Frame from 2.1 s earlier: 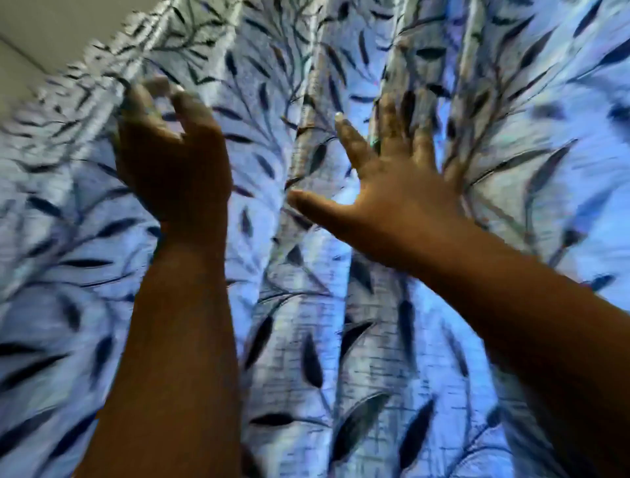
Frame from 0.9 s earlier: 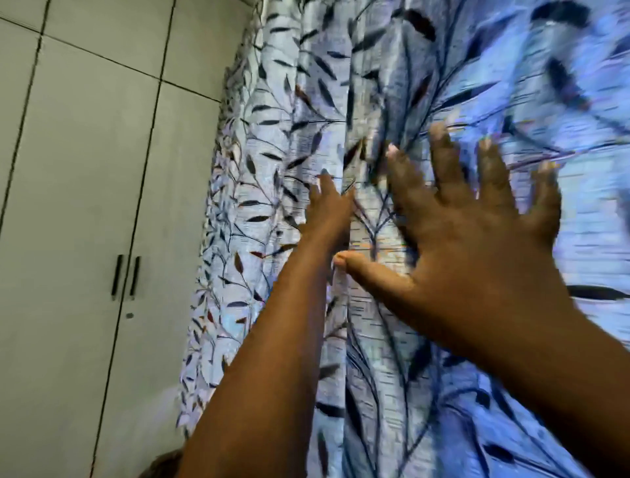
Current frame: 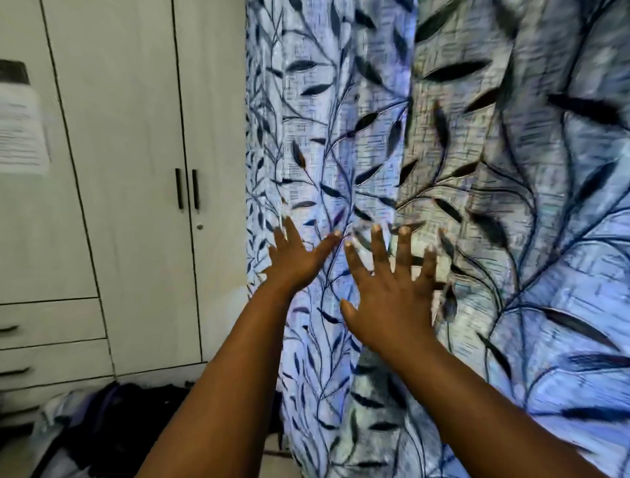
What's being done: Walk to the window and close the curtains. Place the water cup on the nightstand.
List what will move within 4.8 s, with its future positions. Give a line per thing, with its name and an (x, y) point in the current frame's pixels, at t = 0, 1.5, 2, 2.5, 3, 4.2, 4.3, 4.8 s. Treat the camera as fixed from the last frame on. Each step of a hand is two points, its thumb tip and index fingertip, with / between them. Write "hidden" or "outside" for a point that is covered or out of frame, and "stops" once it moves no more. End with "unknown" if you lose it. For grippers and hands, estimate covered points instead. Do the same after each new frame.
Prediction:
left hand: (342, 234)/(288, 216) (324, 227)/(300, 202) (326, 260)/(327, 236) (318, 306)/(328, 283) (233, 379)/(259, 354) outside outside outside
right hand: (341, 298)/(351, 238) (321, 240)/(337, 211) (323, 264)/(341, 244) (313, 306)/(333, 284) (233, 395)/(260, 371) outside outside outside

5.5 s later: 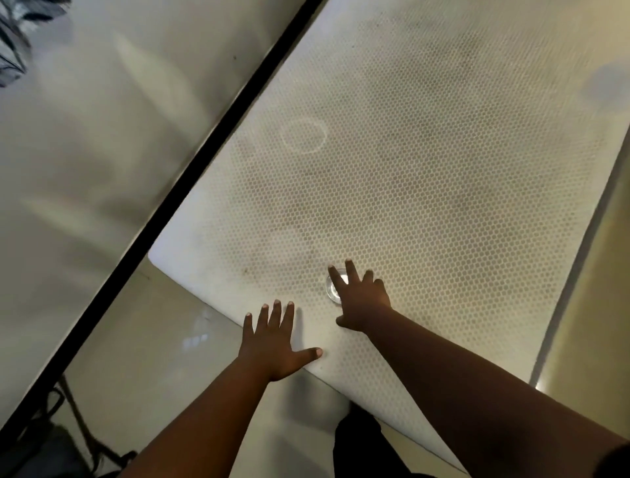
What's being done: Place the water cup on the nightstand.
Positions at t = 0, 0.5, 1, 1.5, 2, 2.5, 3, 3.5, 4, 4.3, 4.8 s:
clear cut-glass cup: (338, 286) (341, 296) (430, 386) outside outside outside outside outside outside outside outside
left hand: (319, 347)/(288, 299) (328, 362)/(295, 317) (397, 476)/(343, 401) (592, 470)/(518, 379) outside outside outside outside outside outside outside
right hand: (337, 317)/(333, 263) (350, 311)/(335, 284) (453, 410)/(426, 370) outside/(622, 403) outside outside outside outside outside outside outside

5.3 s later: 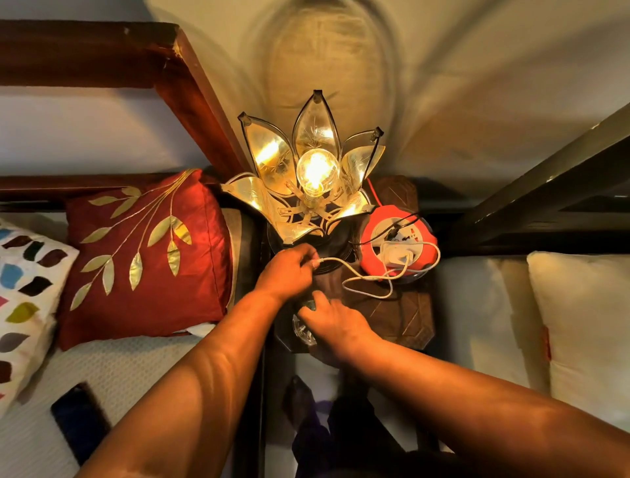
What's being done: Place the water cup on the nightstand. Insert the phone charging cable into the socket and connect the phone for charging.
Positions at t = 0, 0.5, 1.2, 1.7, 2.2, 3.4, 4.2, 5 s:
clear cut-glass cup: (306, 326) (303, 320) (310, 306) stops
white charging cable: (362, 279) (363, 284) (399, 297) (507, 241) (342, 345) (308, 359) (348, 382) hidden
black smartphone: (81, 421) (81, 421) (81, 421) (81, 421) (81, 421) (111, 428) (166, 396) outside
left hand: (316, 264)/(318, 266) (324, 273)/(325, 275) (394, 300)/(393, 296) (239, 313)/(241, 319) (165, 387)/(168, 386) (138, 412)/(109, 439) (179, 384)/(193, 381) unknown
right hand: (313, 347)/(303, 313) (302, 333)/(314, 287) (424, 294)/(423, 293) outside (328, 455)/(328, 470) (235, 419)/(234, 425) (211, 443)/(208, 469) unknown

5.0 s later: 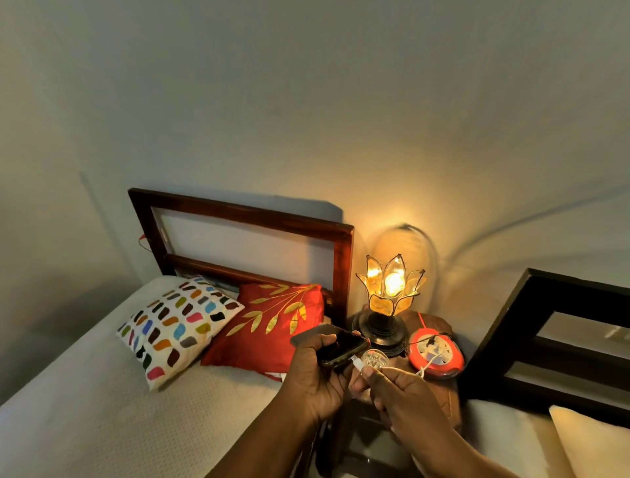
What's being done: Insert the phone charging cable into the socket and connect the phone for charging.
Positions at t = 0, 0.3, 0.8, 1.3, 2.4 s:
white charging cable: (411, 374) (418, 373) (444, 372) (448, 437) (507, 461)
black smartphone: (331, 345) (338, 342) (375, 322) (366, 332) (443, 385)
left hand: (341, 341)/(356, 340) (352, 338)/(363, 335) (385, 327)/(384, 319) (369, 332)/(372, 323) (440, 409)/(429, 403)
right hand: (362, 365)/(351, 391) (372, 364)/(363, 397) (419, 374)/(425, 406) (435, 466)/outside outside

